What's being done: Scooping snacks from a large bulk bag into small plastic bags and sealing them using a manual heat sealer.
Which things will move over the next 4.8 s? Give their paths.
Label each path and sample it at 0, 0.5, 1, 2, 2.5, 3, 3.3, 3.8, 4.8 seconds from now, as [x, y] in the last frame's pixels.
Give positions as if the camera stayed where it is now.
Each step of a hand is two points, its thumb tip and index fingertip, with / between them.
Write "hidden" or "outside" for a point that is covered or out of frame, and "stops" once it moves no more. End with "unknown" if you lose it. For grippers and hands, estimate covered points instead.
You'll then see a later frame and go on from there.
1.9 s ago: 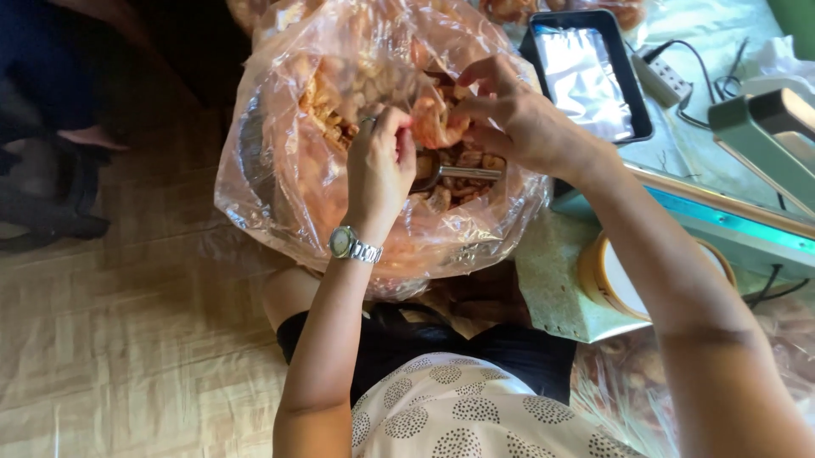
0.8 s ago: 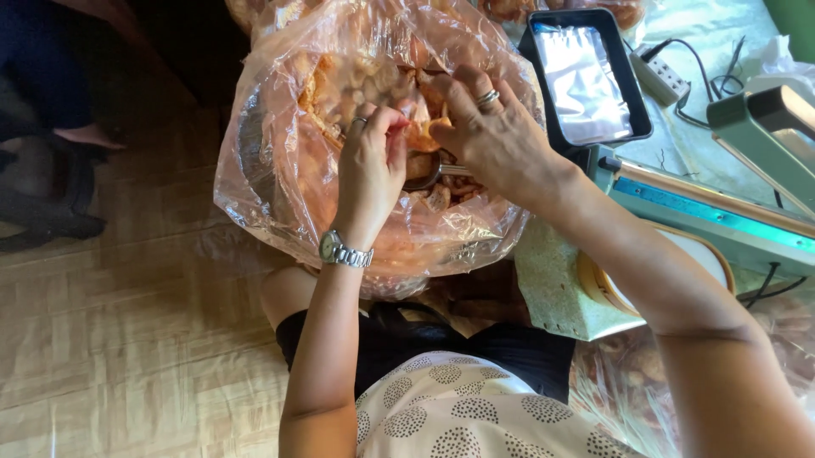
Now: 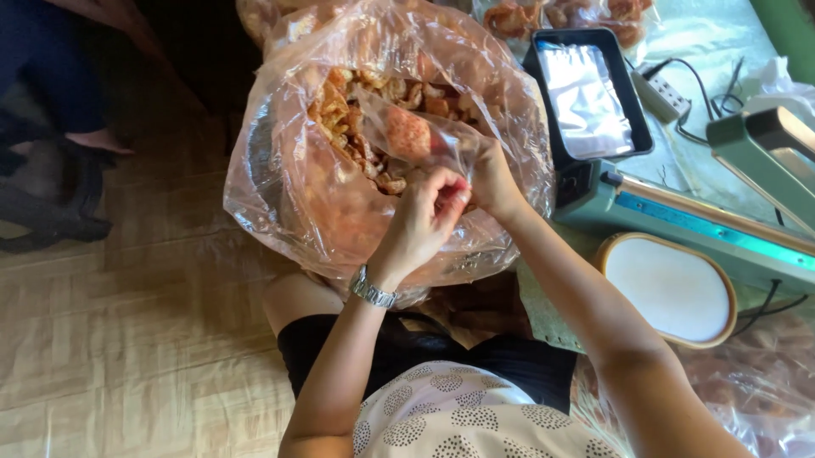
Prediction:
small clear plastic bag: [410, 132] [440, 143] [387, 118] [343, 134] [383, 133] [387, 156] [388, 135] [382, 121] [368, 119]
golden fried snack piece: hidden hidden hidden hidden [416, 97] [404, 119] [398, 132] [400, 123] [376, 136]
left hand: [472, 194]/[468, 184] [409, 141]/[424, 97] [400, 139]/[368, 93] [390, 186]/[352, 112] [390, 181]/[355, 113] [396, 200]/[403, 147] [393, 192]/[395, 129] [396, 158]/[387, 112] [391, 160]/[372, 97]
right hand: [427, 162]/[428, 150] [422, 156]/[412, 139] [436, 153]/[409, 130] [425, 177]/[432, 177] [438, 102]/[433, 83] [429, 154]/[412, 160] [420, 137]/[414, 115] [411, 108]/[404, 85] [405, 90]/[396, 91]

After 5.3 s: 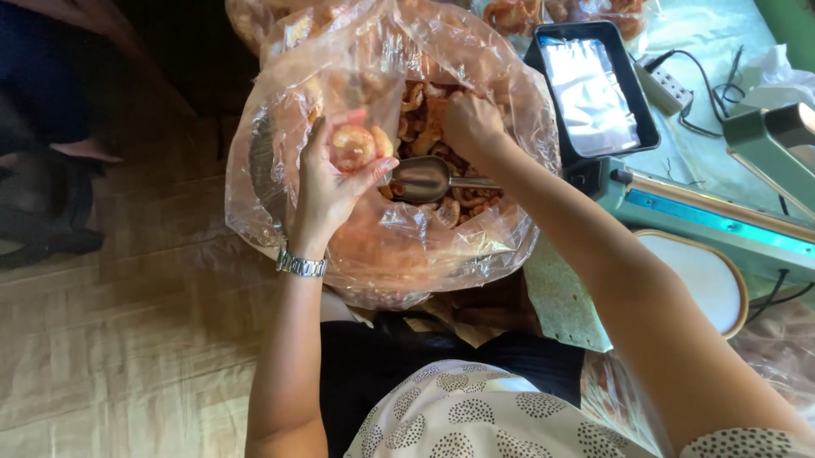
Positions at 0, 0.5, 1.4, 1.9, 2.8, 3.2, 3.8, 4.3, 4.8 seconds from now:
small clear plastic bag: [362, 121] [352, 120] [327, 149] [337, 141] [380, 141] [377, 145] [390, 140] [324, 125] [339, 130]
golden fried snack piece: hidden hidden hidden [407, 104] [402, 142] hidden hidden hidden hidden
left hand: [403, 165]/[370, 114] [386, 160]/[345, 108] [338, 190]/[323, 131] [364, 191]/[324, 116] [401, 189]/[375, 119] [406, 181]/[357, 102] [416, 170]/[378, 102] [365, 157]/[304, 97] [375, 164]/[316, 101]
right hand: [447, 122]/[454, 119] [437, 133]/[444, 125] [424, 133]/[391, 128] [416, 94]/[410, 97] [391, 106]/[398, 110] [396, 134]/[377, 124] [402, 124]/[402, 114] [446, 124]/[442, 132] [460, 141]/[459, 145]

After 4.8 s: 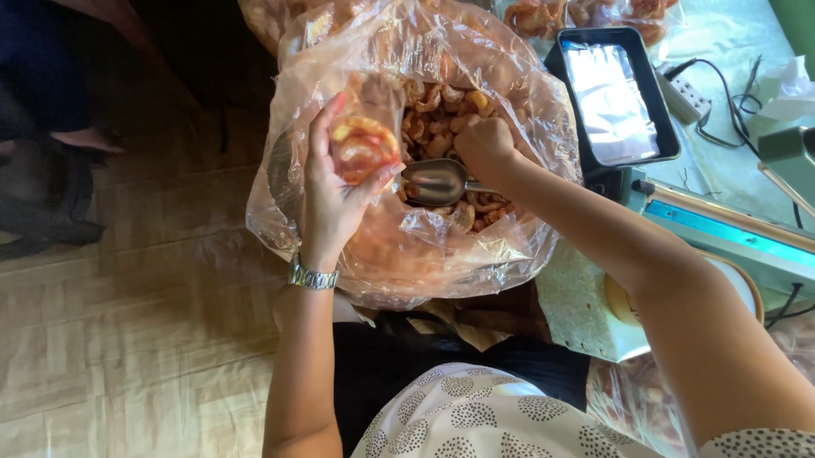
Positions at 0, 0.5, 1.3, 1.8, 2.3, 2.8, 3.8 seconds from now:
small clear plastic bag: [367, 127] [407, 127] [442, 121] [550, 155] [776, 253] [781, 245] [755, 278]
left hand: [400, 164]/[344, 97] [428, 175]/[393, 103] [465, 177]/[427, 92] [611, 212]/[541, 110] [797, 310]/[793, 205] outside [774, 225]/[739, 227]
right hand: [480, 141]/[478, 146] [467, 79]/[477, 74] [507, 75]/[490, 29] [641, 164]/[583, 110] outside outside outside

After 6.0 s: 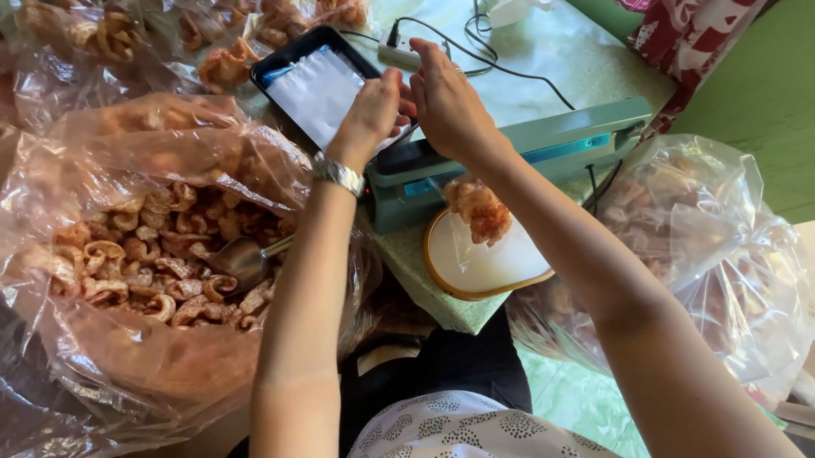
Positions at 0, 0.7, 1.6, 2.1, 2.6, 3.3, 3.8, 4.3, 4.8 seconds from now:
small clear plastic bag: [475, 204] [475, 204] [475, 204] [475, 204] [475, 204] [472, 174] [348, 224] hidden hidden
teal heat sealer lever: [509, 140] [455, 165] [521, 140] [510, 135] [518, 127] [531, 115] stops
left hand: [401, 71]/[419, 103] [424, 95]/[417, 103] [427, 81]/[412, 105] [425, 68]/[406, 89] [404, 113]/[402, 111] [442, 124]/[433, 133] [370, 235]/[349, 221] [166, 328]/[82, 298] [182, 321]/[160, 281]
right hand: [414, 76]/[411, 41] [408, 145]/[392, 129] [398, 101]/[398, 89] [391, 90]/[391, 83] unknown

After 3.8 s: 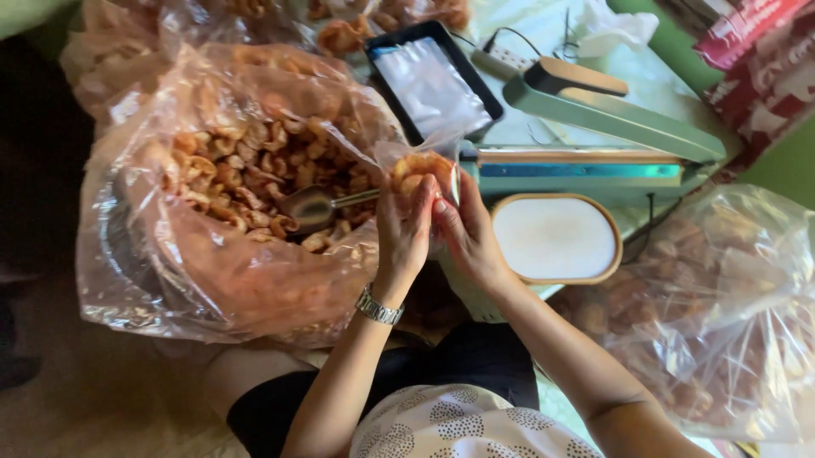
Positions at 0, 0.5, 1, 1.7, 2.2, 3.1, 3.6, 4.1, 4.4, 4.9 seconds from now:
small clear plastic bag: hidden hidden hidden [257, 149] [114, 238] [131, 246] [113, 254] [97, 251] [111, 233] [190, 196]
metal scoop: [313, 209] [313, 209] [313, 209] [313, 209] [295, 214] [298, 236] [287, 236] [268, 212] [263, 191] [288, 184]
left hand: [442, 178]/[422, 170] [269, 205]/[206, 172] [277, 207]/[262, 178] [274, 179]/[271, 167] [93, 222]/[100, 227] [123, 260]/[97, 236] [90, 257]/[81, 258] [77, 260]/[74, 256] [111, 247]/[103, 238] [213, 214]/[213, 214]

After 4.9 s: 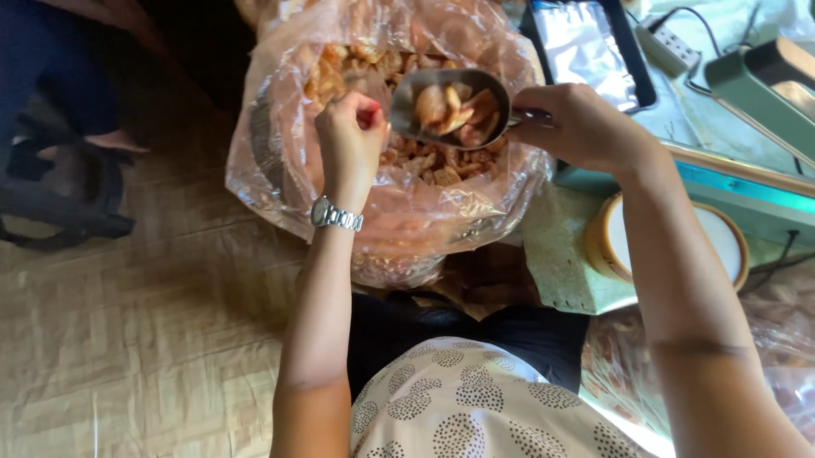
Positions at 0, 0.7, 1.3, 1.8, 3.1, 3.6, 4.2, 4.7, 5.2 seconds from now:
small clear plastic bag: [367, 94] [402, 100] [405, 99] [441, 114] [411, 98] [416, 113] [379, 83] [393, 89] [393, 91]
metal scoop: [453, 109] [461, 110] [471, 106] [476, 113] [423, 160] stops
left hand: [378, 117]/[380, 116] [400, 103]/[404, 102] [411, 113]/[413, 109] [425, 117]/[430, 108] [399, 117]/[351, 45] [394, 148]/[449, 92] [408, 139]/[391, 106] [419, 148]/[402, 106] [427, 150]/[396, 99]
right hand: [514, 133]/[506, 117] [513, 125]/[521, 125] [524, 130]/[518, 112] [533, 108]/[536, 115] [424, 92]/[426, 86] [410, 44]/[411, 42] [495, 125]/[488, 128] [478, 141]/[471, 127] [475, 155]/[481, 137]

